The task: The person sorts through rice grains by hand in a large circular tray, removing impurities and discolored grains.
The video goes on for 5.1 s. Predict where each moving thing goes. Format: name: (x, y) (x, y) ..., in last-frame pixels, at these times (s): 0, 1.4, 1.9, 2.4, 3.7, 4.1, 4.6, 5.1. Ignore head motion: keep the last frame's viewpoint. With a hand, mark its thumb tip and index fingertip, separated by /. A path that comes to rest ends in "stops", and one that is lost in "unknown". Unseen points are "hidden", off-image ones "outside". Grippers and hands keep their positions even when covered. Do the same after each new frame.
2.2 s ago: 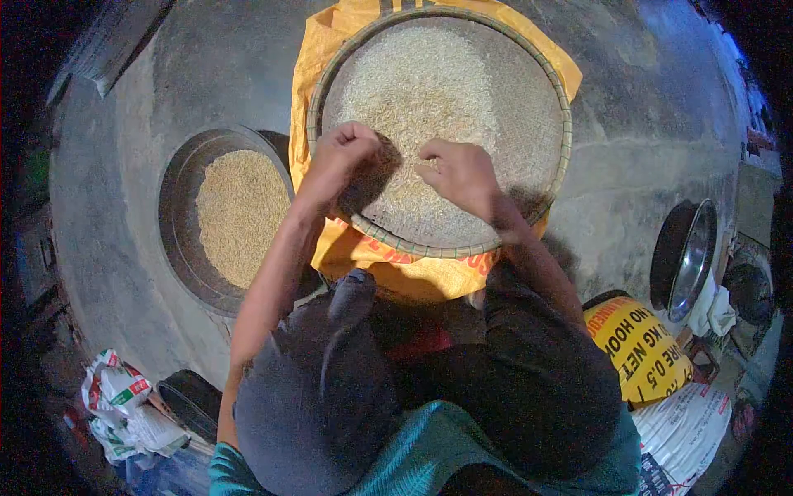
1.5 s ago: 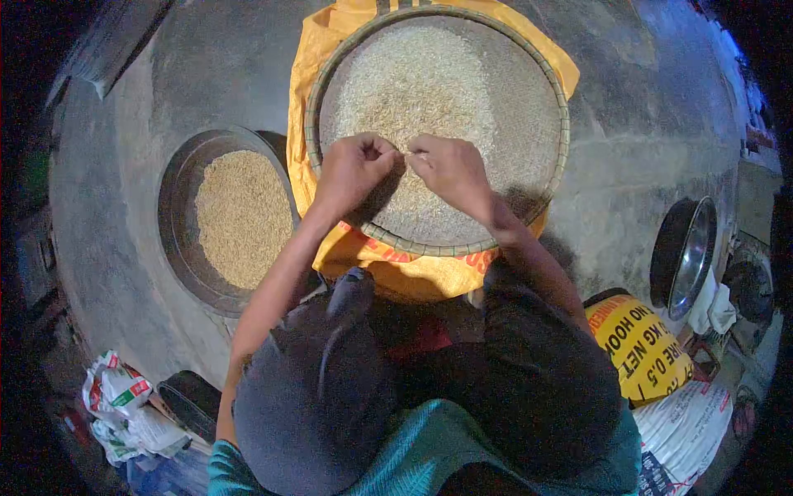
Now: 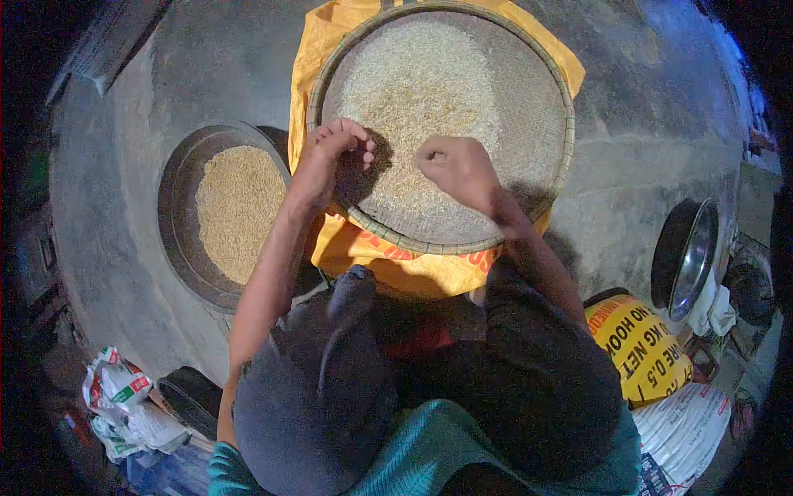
left hand: (353, 129)/(364, 137) (356, 126)/(364, 128) (386, 134)/(383, 133) (371, 120)/(376, 124) (385, 127)/(374, 122) (373, 116)/(372, 120) (390, 121)/(379, 118) (355, 108)/(364, 115)
right hand: (422, 162)/(425, 157) (415, 142)/(416, 144) (414, 142)/(415, 137) (416, 120)/(414, 121) (431, 97)/(431, 110) (403, 125)/(407, 119) (460, 93)/(453, 104) (409, 122)/(411, 117)

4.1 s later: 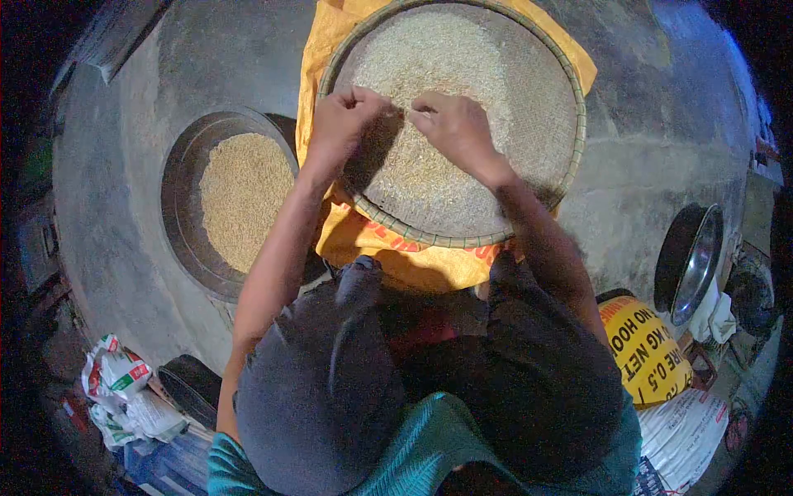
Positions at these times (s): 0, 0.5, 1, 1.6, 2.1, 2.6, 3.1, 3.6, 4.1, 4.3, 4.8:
left hand: (384, 104)/(382, 109) (401, 110)/(390, 107) (366, 96)/(374, 103) (380, 135)/(374, 129) (356, 105)/(369, 113) (410, 148)/(409, 141) (434, 146)/(424, 143) (395, 111)/(404, 118) (415, 133)/(405, 125) (409, 128)/(405, 128) (421, 129)/(410, 121)
right hand: (414, 114)/(418, 109) (474, 83)/(466, 94) (420, 112)/(422, 107) (433, 125)/(434, 125) (436, 129)/(433, 126) (453, 140)/(456, 134) (453, 139)/(456, 133) (455, 132)/(456, 131) (500, 119)/(488, 131) (459, 122)/(457, 124) (457, 123)/(456, 117)

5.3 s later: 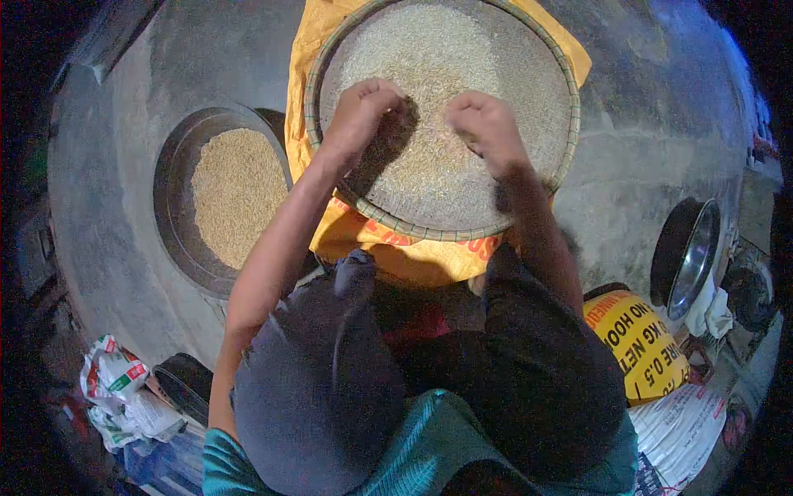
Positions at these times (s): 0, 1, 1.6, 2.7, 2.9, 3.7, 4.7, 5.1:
left hand: (398, 94)/(404, 103) (421, 112)/(414, 107) (434, 114)/(425, 107) (424, 104)/(416, 105) (401, 90)/(406, 98) (417, 116)/(410, 110) (418, 103)/(420, 107) (405, 89)/(416, 102)
right hand: (457, 112)/(450, 119) (455, 106)/(452, 110) (491, 99)/(482, 110) (444, 105)/(444, 100) (485, 100)/(478, 103) (477, 113)/(472, 118) (445, 117)/(448, 113) (451, 114)/(454, 112)

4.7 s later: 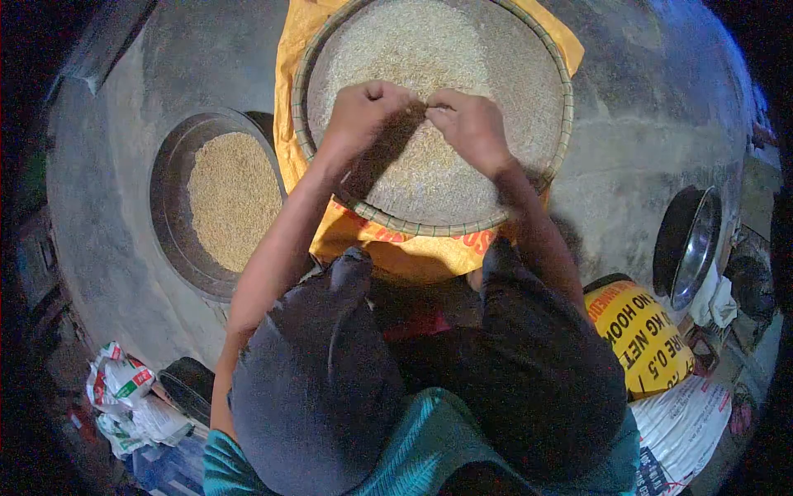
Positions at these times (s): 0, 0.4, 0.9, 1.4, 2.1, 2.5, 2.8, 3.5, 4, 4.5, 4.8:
left hand: (404, 98)/(407, 101) (390, 85)/(402, 97) (426, 110)/(413, 102) (386, 79)/(390, 90) (437, 84)/(429, 69) (411, 67)/(415, 70) (382, 66)/(393, 74) (423, 79)/(414, 76) (421, 94)/(411, 85) (406, 79)/(410, 87) (424, 90)/(425, 92)
right hand: (433, 111)/(436, 107) (439, 107)/(442, 105) (483, 91)/(476, 95) (472, 89)/(468, 95) (477, 86)/(467, 89) (451, 83)/(453, 84) (437, 84)/(440, 82) (471, 75)/(466, 76) (439, 104)/(443, 96) (448, 106)/(452, 101) (513, 87)/(497, 96)

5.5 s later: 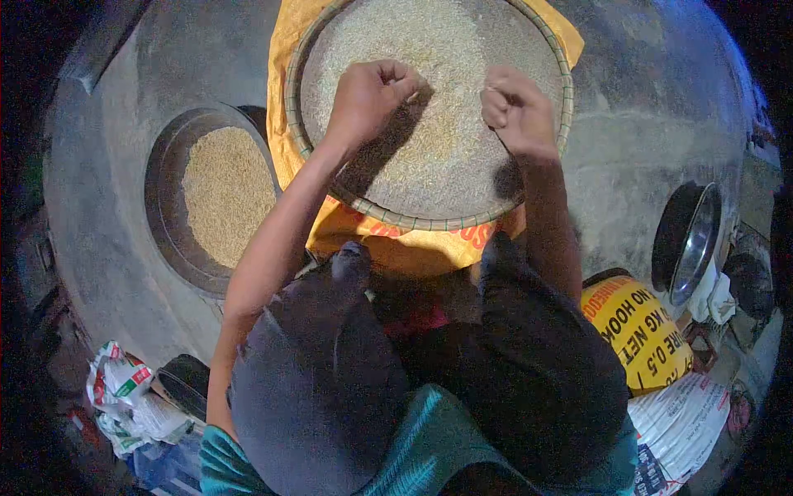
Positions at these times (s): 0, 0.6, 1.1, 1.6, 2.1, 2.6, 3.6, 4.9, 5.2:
left hand: (417, 83)/(412, 84) (438, 80)/(430, 79) (353, 78)/(369, 82) (381, 143)/(372, 134) (358, 117)/(367, 123) (391, 138)/(380, 131) (371, 102)/(370, 108) (350, 95)/(358, 102) (380, 114)/(368, 107)
right hand: (493, 78)/(488, 82) (473, 85)/(473, 82) (471, 96)/(461, 99) (417, 120)/(418, 116) (406, 113)/(408, 106) (407, 118)/(410, 111) (409, 102)/(414, 98) (437, 86)/(436, 93) (403, 113)/(408, 108)

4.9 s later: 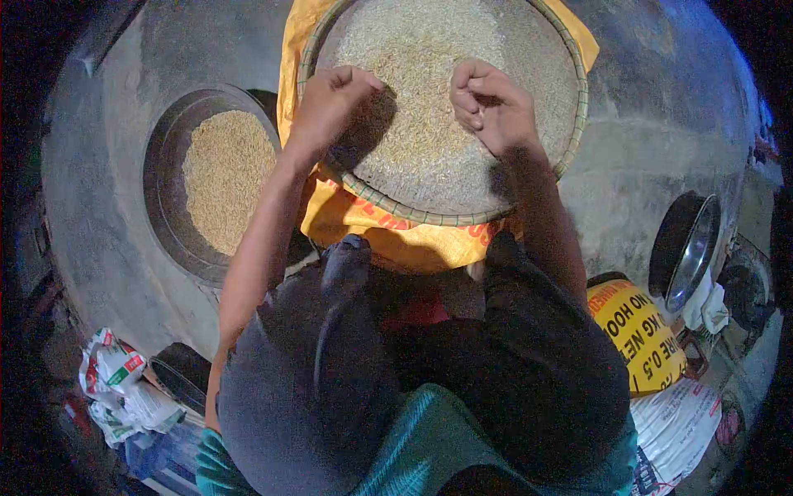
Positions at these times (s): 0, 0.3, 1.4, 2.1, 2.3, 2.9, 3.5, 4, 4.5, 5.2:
left hand: (368, 83)/(376, 91) (397, 104)/(384, 97) (379, 137)/(370, 127) (363, 110)/(358, 105) (328, 87)/(339, 93) (374, 115)/(366, 102) (332, 85)/(346, 92) (360, 105)/(354, 106) (322, 84)/(332, 90) (346, 78)/(350, 86)
right hand: (461, 80)/(459, 87) (420, 105)/(425, 100) (425, 113)/(422, 111) (388, 122)/(394, 114) (405, 108)/(403, 107) (393, 104)/(390, 106) (386, 110)/(389, 102) (389, 104)/(394, 101) (420, 83)/(430, 96) (409, 85)/(404, 93)

